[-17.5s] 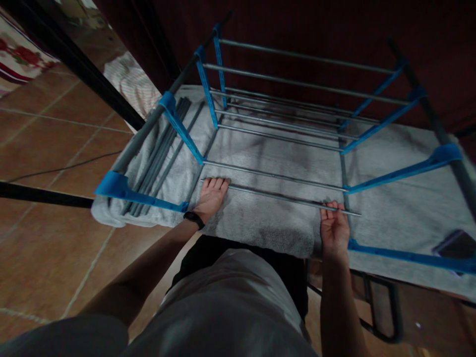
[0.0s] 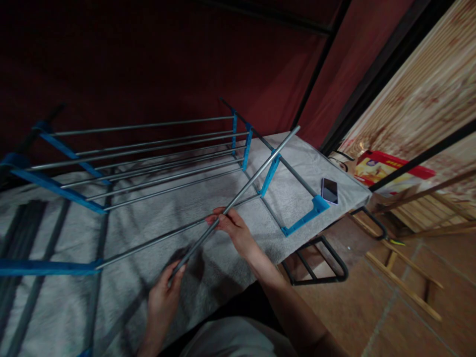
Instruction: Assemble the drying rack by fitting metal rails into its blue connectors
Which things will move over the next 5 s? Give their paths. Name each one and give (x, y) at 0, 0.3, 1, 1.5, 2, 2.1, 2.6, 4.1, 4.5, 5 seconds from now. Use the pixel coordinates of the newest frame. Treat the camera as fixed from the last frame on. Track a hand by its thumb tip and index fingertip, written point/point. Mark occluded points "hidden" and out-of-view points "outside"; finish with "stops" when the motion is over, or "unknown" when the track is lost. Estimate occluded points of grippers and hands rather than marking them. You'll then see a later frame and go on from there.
long silver metal rail: (228, 208) (235, 193) (222, 153) (196, 163) (168, 198) (162, 211) (162, 251) (193, 242) (199, 243) (198, 245)
left hand: (183, 269)/(181, 264) (197, 262)/(196, 258) (199, 258)/(197, 255) (196, 255)/(193, 252) (184, 249)/(180, 241) (183, 250)/(178, 240) (188, 255)/(185, 243) (171, 251)/(173, 247) (140, 270)/(140, 268) (128, 277)/(128, 275)
right hand: (220, 216)/(216, 214) (215, 221)/(212, 218) (224, 214)/(220, 206) (222, 218)/(217, 210) (217, 225)/(210, 217) (218, 229)/(210, 222) (221, 243)/(215, 236) (268, 206)/(268, 205) (271, 207)/(271, 207) (272, 208)/(273, 208)

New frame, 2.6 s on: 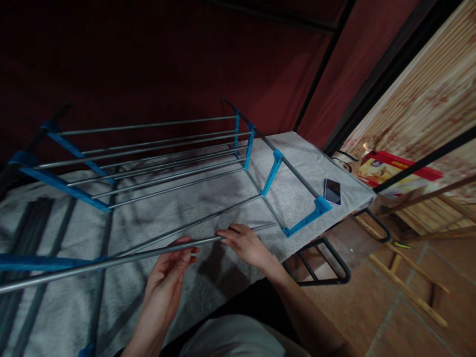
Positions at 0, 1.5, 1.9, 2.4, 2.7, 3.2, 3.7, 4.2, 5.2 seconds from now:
long silver metal rail: (164, 250) (194, 241) (200, 242) (200, 244) (201, 246) (204, 244) (212, 242) stops
left hand: (190, 254)/(186, 242) (173, 250)/(175, 246) (142, 268)/(143, 265) (131, 274)/(131, 273) (103, 286)/(105, 286) (100, 285)/(98, 283) (120, 275)/(118, 276) (131, 275)/(130, 277) (142, 280)/(147, 274)
right hand: (222, 243)/(216, 235) (270, 206)/(270, 205) (273, 207)/(273, 207) (274, 208)/(275, 208) (275, 209)/(277, 209) (274, 210)/(277, 209) (261, 217)/(262, 215) (258, 217)/(258, 216) (259, 217)/(258, 217)

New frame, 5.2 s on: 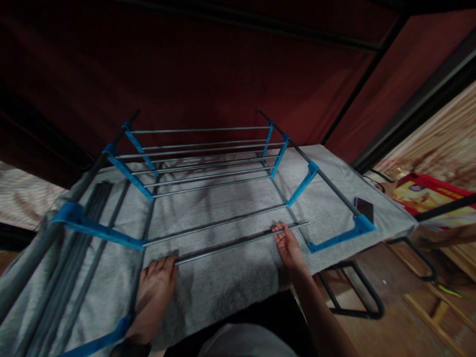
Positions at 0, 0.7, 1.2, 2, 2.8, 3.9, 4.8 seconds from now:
left hand: (174, 266)/(177, 261) (186, 266)/(184, 261) (198, 268)/(196, 262) (210, 259)/(212, 255) (216, 258)/(217, 252) (219, 253)/(218, 249) (180, 254)/(181, 250)
right hand: (284, 226)/(283, 226) (291, 221)/(286, 221) (293, 220)/(288, 222) (293, 222)/(291, 223) (294, 227)/(292, 225) (294, 225)/(293, 226) (298, 223)/(296, 224)

